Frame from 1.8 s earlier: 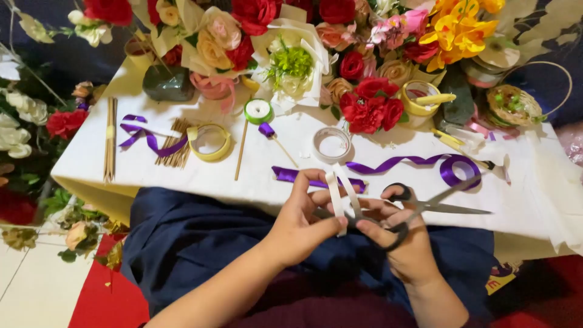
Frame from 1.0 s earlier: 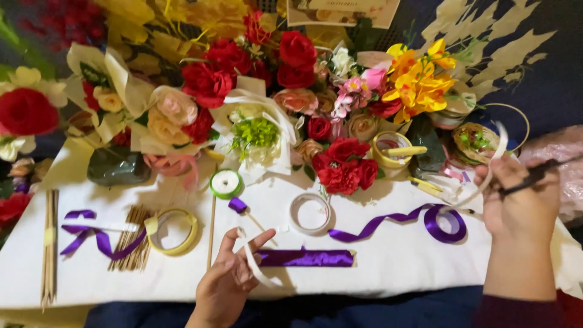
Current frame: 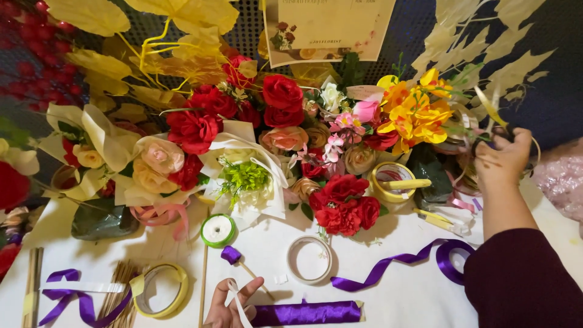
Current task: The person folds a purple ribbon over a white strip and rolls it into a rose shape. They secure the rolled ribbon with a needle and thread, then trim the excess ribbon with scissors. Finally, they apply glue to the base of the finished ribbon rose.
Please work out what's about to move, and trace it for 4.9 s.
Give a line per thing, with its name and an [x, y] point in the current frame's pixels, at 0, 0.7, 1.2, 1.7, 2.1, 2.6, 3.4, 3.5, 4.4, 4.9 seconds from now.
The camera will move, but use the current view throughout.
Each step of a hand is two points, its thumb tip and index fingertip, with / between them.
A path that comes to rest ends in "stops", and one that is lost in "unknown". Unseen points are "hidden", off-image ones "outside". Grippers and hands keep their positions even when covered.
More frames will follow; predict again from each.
black-handled scissors: [487, 135] [398, 269] stops
white double-sided tape strip: [240, 308] [261, 327] outside outside outside outside outside outside [302, 306] [302, 306]
white double-sided tape strip: [489, 108] [460, 146] [460, 146] [460, 146] [460, 146] [460, 146] hidden hidden hidden hidden
left hand: [222, 321]/[231, 287] outside/[245, 301] outside outside outside/[257, 319] outside/[240, 300] outside/[253, 310] outside/[252, 312] [253, 314]/[255, 313] [253, 315]/[254, 315]
right hand: [495, 142]/[510, 134] [421, 297]/[429, 252] outside outside outside [362, 327]/[365, 324] [351, 325]/outside [351, 318]/[353, 324] [345, 294]/[347, 300] [345, 292]/[347, 298]

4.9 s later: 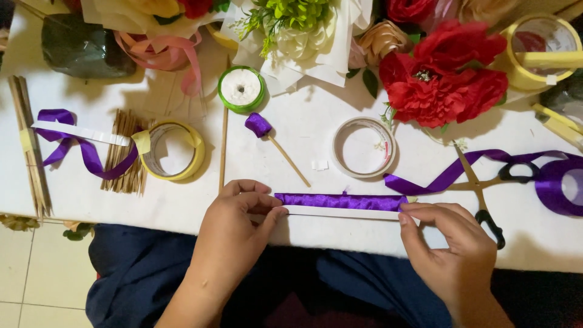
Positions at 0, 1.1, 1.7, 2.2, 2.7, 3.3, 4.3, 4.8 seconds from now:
white double-sided tape strip: [343, 213] [338, 212] [340, 211] [340, 210] [341, 210] [344, 210] [292, 240] [283, 226]
folded purple ribbon strip: [342, 201] [342, 201] [342, 201] [342, 201] [342, 201] [343, 199] [293, 221] [287, 207]
small piece of yellow masking tape: [412, 200] [412, 200] [412, 200] [412, 200] [412, 200] [412, 200] [389, 228] [367, 242]
left hand: [280, 210]/[280, 209] [281, 213]/[272, 201] [285, 211]/[282, 195] [285, 210]/[282, 195] [285, 210]/[283, 196] [284, 212]/[283, 193] [364, 292]/[359, 227] [353, 258]/[357, 251]
right hand: [405, 210]/[407, 217] [403, 210]/[408, 218] [407, 211]/[412, 220] [405, 208]/[412, 223] [404, 211]/[419, 221] [433, 206]/[445, 215] [387, 246]/[394, 216] [381, 264]/[379, 258]

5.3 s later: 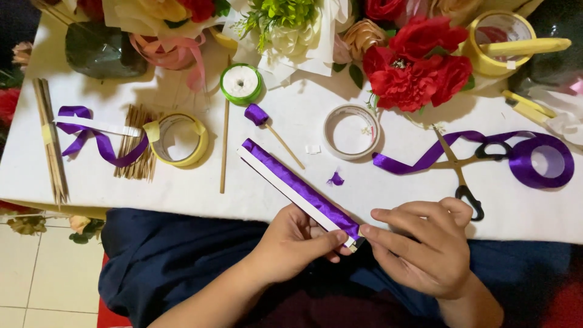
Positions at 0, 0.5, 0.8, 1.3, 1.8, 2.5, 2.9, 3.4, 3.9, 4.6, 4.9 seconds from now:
white double-sided tape strip: [296, 198] [304, 200] [295, 199] [288, 196] [278, 195] [277, 194] [275, 195] [290, 197] [287, 198] [284, 196] [278, 217]
folded purple ribbon strip: [302, 190] [311, 194] [302, 192] [296, 190] [287, 187] [284, 185] [284, 187] [297, 188] [297, 187] [294, 188] [289, 212]
small piece of yellow masking tape: [362, 231] [393, 204] [410, 190] [436, 168] [438, 171] [373, 145] hidden hidden hidden hidden hidden
left hand: [346, 236]/[349, 242] [348, 247]/[353, 248] [352, 242]/[350, 253] [347, 238]/[346, 245] [338, 231]/[340, 233] [339, 229]/[340, 229] [338, 230]/[336, 199] [281, 189]/[299, 173] [287, 190]/[299, 176] [230, 169]/[258, 145] [224, 164]/[239, 163]
right hand: [370, 233]/[363, 231] [369, 243]/[362, 247] [373, 233]/[369, 239] [435, 170]/[433, 172] [450, 172]/[445, 171] [382, 158]/[369, 150] [361, 209]/[363, 163] [359, 227]/[358, 176] [365, 239]/[362, 201] [353, 245]/[347, 204] [344, 259]/[335, 223]

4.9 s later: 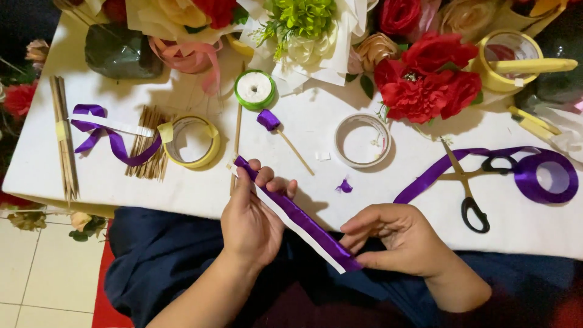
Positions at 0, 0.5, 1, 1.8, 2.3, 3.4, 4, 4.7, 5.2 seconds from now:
white double-sided tape strip: [290, 221] [291, 232] [323, 242] [315, 215] [277, 178] [339, 199] [344, 206] [309, 205] [318, 199]
folded purple ribbon strip: [300, 217] [302, 226] [332, 250] [320, 225] [293, 178] [339, 191] [340, 196] [316, 200] [319, 192]
patterned ruler: hidden [245, 158] [364, 174] [500, 139] [463, 139] stops
left hand: [238, 168]/[253, 167] [255, 172]/[269, 176] [351, 212]/[367, 215] [326, 221]/[348, 220] [286, 180]/[289, 158] [299, 204]/[298, 183] [323, 211]/[334, 195] [361, 236]/[360, 232] [337, 220]/[343, 208]
right hand: [353, 266]/[345, 229] [344, 275]/[331, 229] [374, 176]/[374, 185] outside/[567, 146] [332, 230]/[347, 172] [385, 207]/[383, 172] [396, 214]/[389, 182] [370, 242]/[373, 203] [377, 215]/[381, 187]

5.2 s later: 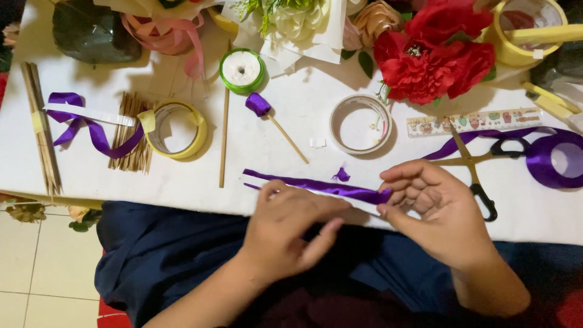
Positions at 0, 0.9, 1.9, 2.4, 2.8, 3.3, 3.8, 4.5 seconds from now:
white double-sided tape strip: [314, 193] [295, 198] [298, 201] [298, 203] [301, 205] [301, 204] [295, 204] [306, 212]
folded purple ribbon strip: [316, 186] [309, 197] [312, 203] [312, 203] [312, 204] [314, 205] [320, 222] [318, 211]
left hand: [335, 217]/[342, 205] [367, 250]/[371, 233] [366, 244]/[364, 245] [361, 247]/[361, 248] [350, 259]/[364, 261] [359, 258]/[338, 249] [362, 269]/[341, 216] [357, 255]/[361, 254]
right hand: [378, 208]/[383, 178] [384, 230]/[383, 196] [376, 236]/[391, 191] [377, 240]/[395, 195] [376, 246]/[395, 201] [375, 248]/[396, 206] [384, 284]/[399, 300] [377, 243]/[403, 208]

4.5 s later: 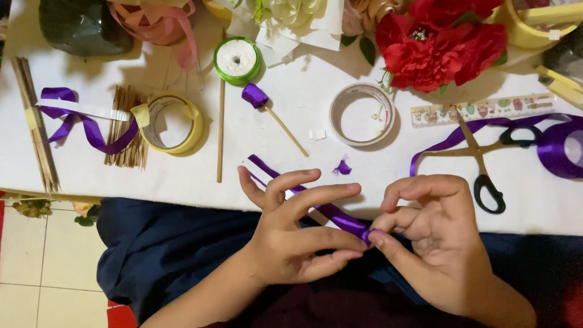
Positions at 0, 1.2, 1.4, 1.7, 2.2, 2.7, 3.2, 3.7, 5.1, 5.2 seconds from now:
white double-sided tape strip: [305, 206] [325, 212] [341, 213] [342, 210] [291, 186] [220, 159] [164, 117] stops
folded purple ribbon strip: [319, 204] [336, 209] [348, 204] [374, 192] [385, 168] [381, 157] [377, 159] [382, 157] [363, 174] [361, 170]
purple ribbon bud on a stick: [254, 96] [254, 96] [254, 96] [254, 96] [254, 96] [254, 96] [254, 96] [251, 100] [548, 128] [514, 130]
left hand: [357, 251]/[362, 249] [348, 241]/[354, 252] [340, 230]/[344, 241] [304, 212]/[308, 224] [225, 182]/[228, 196] [129, 167]/[137, 158] [106, 126]/[68, 97] [184, 125]/[160, 135] [307, 190]/[316, 155] [305, 186]/[312, 147]
right hand: [379, 238]/[407, 201] [391, 223]/[422, 180] [413, 203]/[446, 161] [435, 181]/[470, 142] [472, 152]/[510, 118] [463, 150]/[493, 119] [455, 153]/[476, 123] [283, 131]/[286, 132] [438, 182]/[489, 180] [425, 195]/[480, 178]

